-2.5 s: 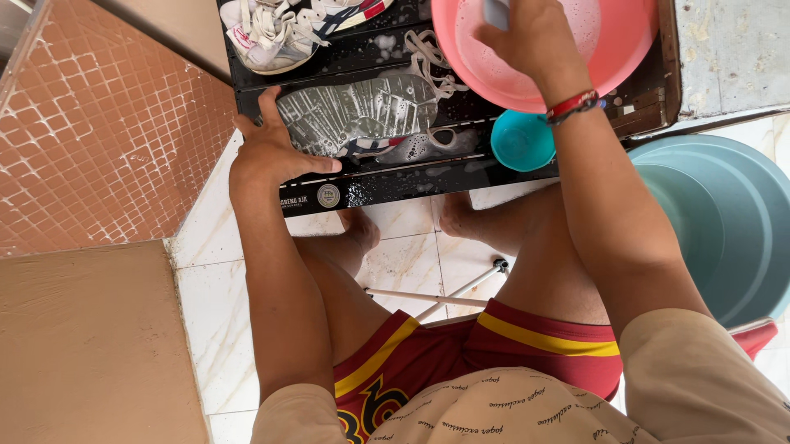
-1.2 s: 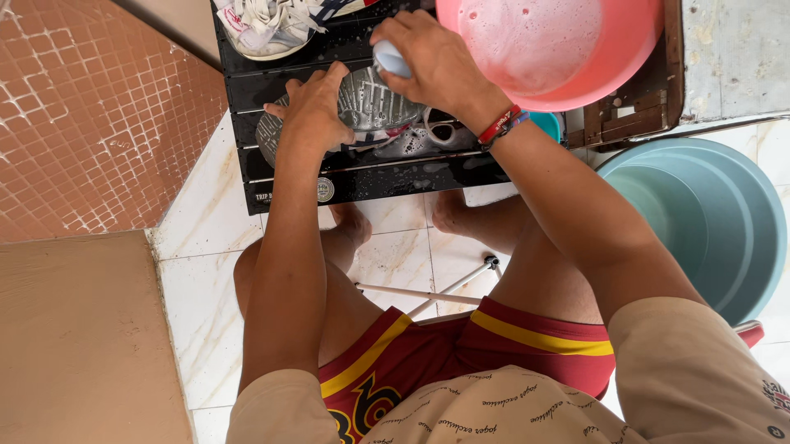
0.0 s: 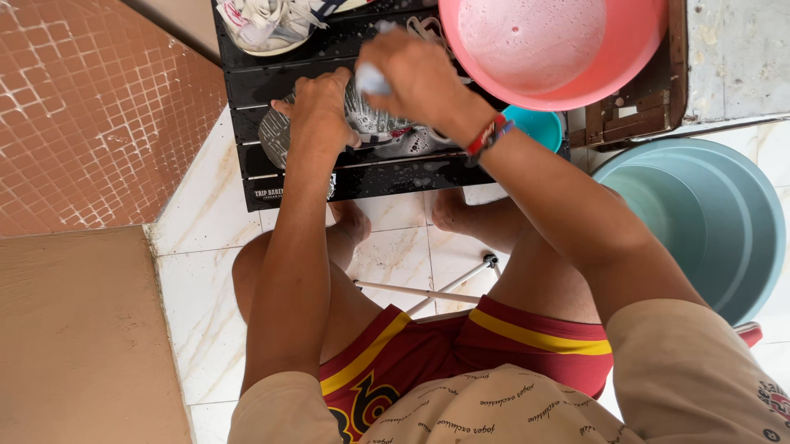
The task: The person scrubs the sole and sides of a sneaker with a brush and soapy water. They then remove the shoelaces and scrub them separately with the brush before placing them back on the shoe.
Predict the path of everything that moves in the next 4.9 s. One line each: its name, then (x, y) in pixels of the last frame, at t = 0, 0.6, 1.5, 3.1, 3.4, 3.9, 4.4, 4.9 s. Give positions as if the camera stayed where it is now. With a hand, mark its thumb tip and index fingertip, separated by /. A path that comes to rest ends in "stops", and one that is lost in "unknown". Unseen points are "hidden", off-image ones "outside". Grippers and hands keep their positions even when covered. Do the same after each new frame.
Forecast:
pale blue scrub brush: (374, 76) (371, 70) (398, 67) (443, 40) (405, 63) (400, 75) (403, 64) (398, 71)
left hand: (360, 153)/(348, 90) (365, 156)/(349, 91) (366, 153)/(349, 94) (393, 150)/(372, 73) (380, 153)/(378, 75) (370, 153)/(369, 84) (374, 155)/(363, 91) (376, 157)/(362, 88)
right hand: (371, 97)/(372, 76) (365, 94)/(362, 70) (390, 103)/(389, 77) (414, 100)/(404, 66) (394, 92)/(380, 62) (390, 102)/(379, 73) (395, 97)/(385, 68) (388, 98)/(377, 66)

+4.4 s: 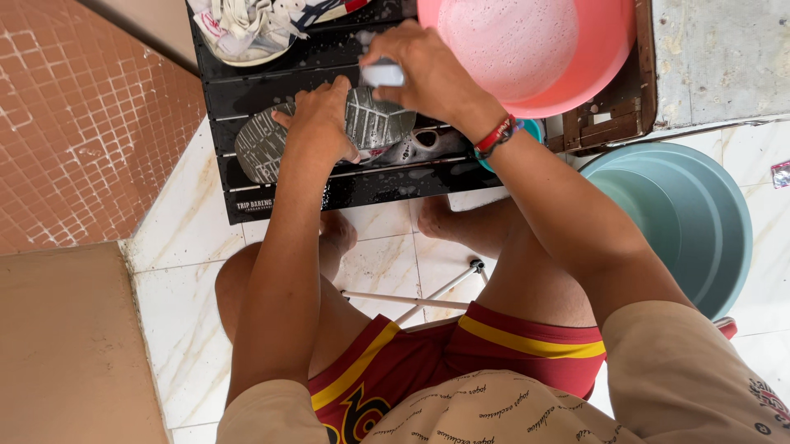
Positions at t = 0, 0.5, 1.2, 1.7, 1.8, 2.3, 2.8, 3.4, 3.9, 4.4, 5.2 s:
pale blue scrub brush: (384, 74) (380, 82) (386, 140) (383, 135) (378, 143) (388, 67) (377, 74) (379, 80) (376, 76) (479, 13) (436, 33)
left hand: (358, 164)/(345, 101) (360, 166)/(343, 98) (361, 166)/(344, 92) (360, 167)/(344, 98) (362, 166)/(346, 96) (359, 164)/(344, 92) (350, 163)/(348, 104) (355, 163)/(345, 99) (359, 163)/(345, 94) (353, 161)/(346, 85) (364, 149)/(331, 81)
right hand: (377, 107)/(366, 78) (370, 108)/(358, 76) (388, 166)/(369, 149) (385, 164)/(369, 145) (382, 166)/(367, 146) (369, 95)/(369, 64) (364, 94)/(366, 66) (360, 106)/(356, 82) (360, 98)/(358, 75) (457, 38)/(481, 8) (413, 54)/(415, 20)

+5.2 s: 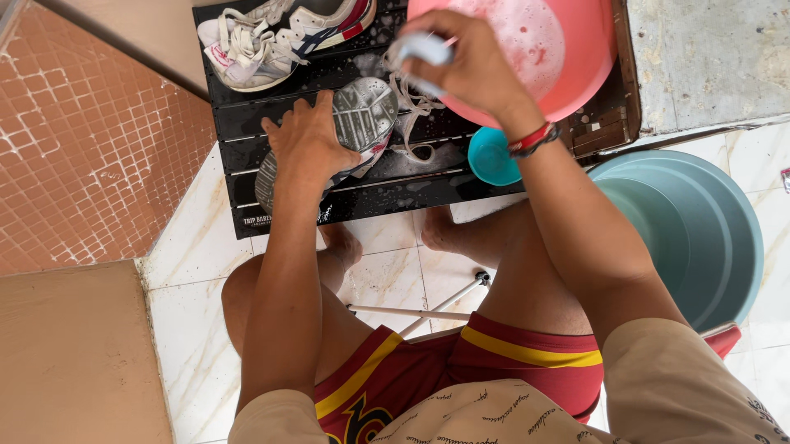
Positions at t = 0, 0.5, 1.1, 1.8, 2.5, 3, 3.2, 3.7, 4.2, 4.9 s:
white sneaker with dark sole: (326, 144) (327, 151) (327, 153) (329, 151) (332, 155) (331, 149) (331, 152) (337, 155) (335, 162) (317, 156)
pale blue scrub brush: (421, 54) (369, 99) (358, 116) (349, 110) (366, 87) (453, 66) (480, 59) (431, 30) (371, 99) (367, 81)
left hand: (361, 164)/(328, 102) (362, 174)/(333, 112) (356, 180)/(323, 120) (363, 179)/(324, 132) (361, 178)/(321, 130) (363, 172)/(317, 122) (367, 168)/(322, 111) (381, 168)/(333, 107) (380, 164)/(345, 104) (358, 163)/(334, 87)
right hand: (401, 75)/(401, 43) (367, 117)/(359, 90) (356, 131)/(347, 103) (353, 130)/(352, 100) (356, 108)/(360, 80) unknown

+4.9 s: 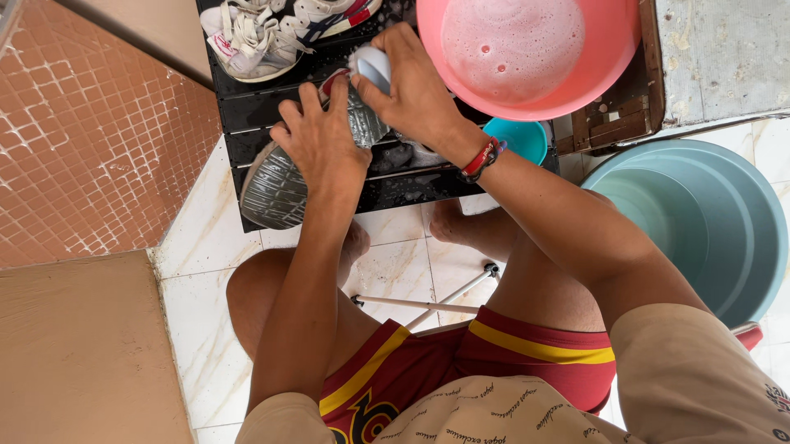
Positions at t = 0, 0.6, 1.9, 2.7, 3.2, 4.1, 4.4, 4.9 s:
white sneaker with dark sole: (321, 148) (309, 127) (331, 129) (322, 132) (321, 132) (315, 115) stops
pale blue scrub brush: (372, 70) (367, 91) (422, 21) (361, 104) (368, 63) (475, 55) stops
left hand: (363, 154)/(337, 76) (356, 135)/(314, 58) (373, 145)/(342, 71) (361, 134)/(334, 64) (367, 142)/(333, 65) (340, 115)/(278, 56) (341, 106)/(282, 49) (338, 108)/(280, 48)
right hand: (356, 76)/(372, 58) (359, 100)/(370, 84) outside (351, 100)/(362, 80) (356, 67)/(365, 45) (453, 66)/(473, 31) (460, 65)/(477, 42) (464, 55)/(469, 46)

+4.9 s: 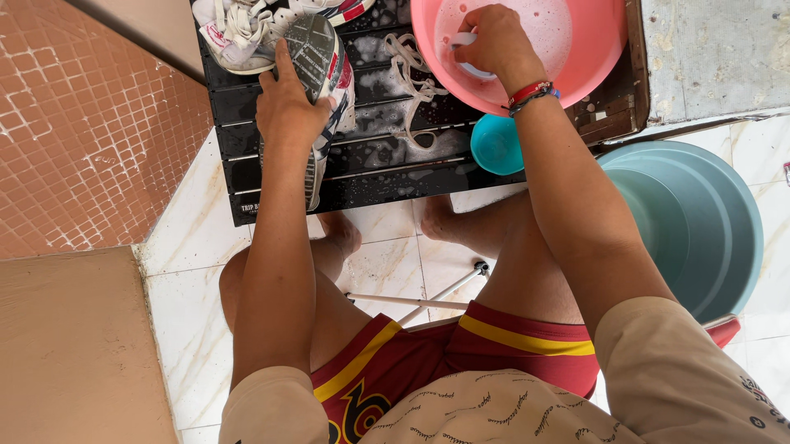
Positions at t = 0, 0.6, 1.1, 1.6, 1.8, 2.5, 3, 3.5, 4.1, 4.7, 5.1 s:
white sneaker with dark sole: (315, 106) (334, 108) (331, 108) (334, 107) (350, 107) (335, 107) stops
pale blue scrub brush: (470, 52) (470, 50) (474, 54) (474, 52) (473, 50) (474, 50) (486, 44) (478, 50) (485, 50) (383, 77) (387, 83)
white shoelace: (415, 86) (415, 86) (415, 86) (415, 86) (415, 86) (416, 59) (432, 101) (437, 105) (334, 101) (334, 96) (331, 89)
left hand: (333, 101)/(277, 39) (330, 82)/(304, 44) (322, 81)/(283, 49) (330, 85)/(278, 41) (360, 63)/(339, 28) (432, 114)/(428, 67) (442, 142)/(437, 91) (422, 104)/(425, 121) (344, 69)/(344, 44) (336, 56)/(335, 32) (344, 59)/(342, 16)
right hand: (459, 52)/(464, 43) (457, 46)/(468, 46) (463, 33)/(470, 42) (461, 34)/(470, 41) (461, 33)/(469, 39) (468, 34)/(472, 33) (482, 32)/(483, 36) (472, 38)/(473, 38) (469, 35)/(482, 46) (372, 46)/(380, 42) (376, 39)/(388, 55)

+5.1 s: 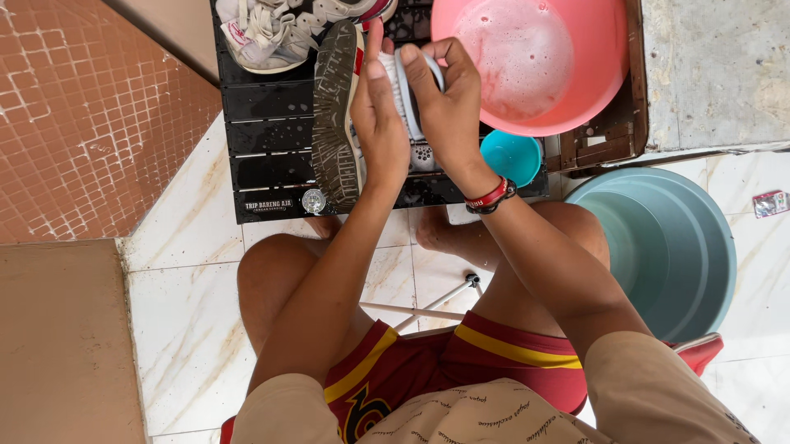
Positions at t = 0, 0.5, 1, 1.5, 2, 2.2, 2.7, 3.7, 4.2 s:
pale blue scrub brush: (412, 94) (410, 95) (394, 116) (397, 115) (403, 163) (417, 140) (437, 123) (396, 104) (416, 84)
white shoelace: (369, 94) (362, 85) (356, 77) (355, 74) (328, 75) (345, 73) (394, 88) (362, 48) hidden
left hand: (375, 68)/(374, 27) (366, 69)/(368, 27) (337, 56)/(350, 19) (326, 45)/(349, 12) (289, 35)/outside (331, 36)/(352, 15) (407, 70)/(419, 49) (371, 60)/(373, 16) (390, 77)/(405, 55)
right hand: (407, 52)/(415, 68) (412, 50)/(422, 69) (388, 72)/(403, 87) (390, 72)/(408, 84) (357, 136)/(364, 139) (377, 109)/(389, 123) (401, 90)/(421, 66) (398, 56)/(393, 56) (424, 35)/(417, 35)

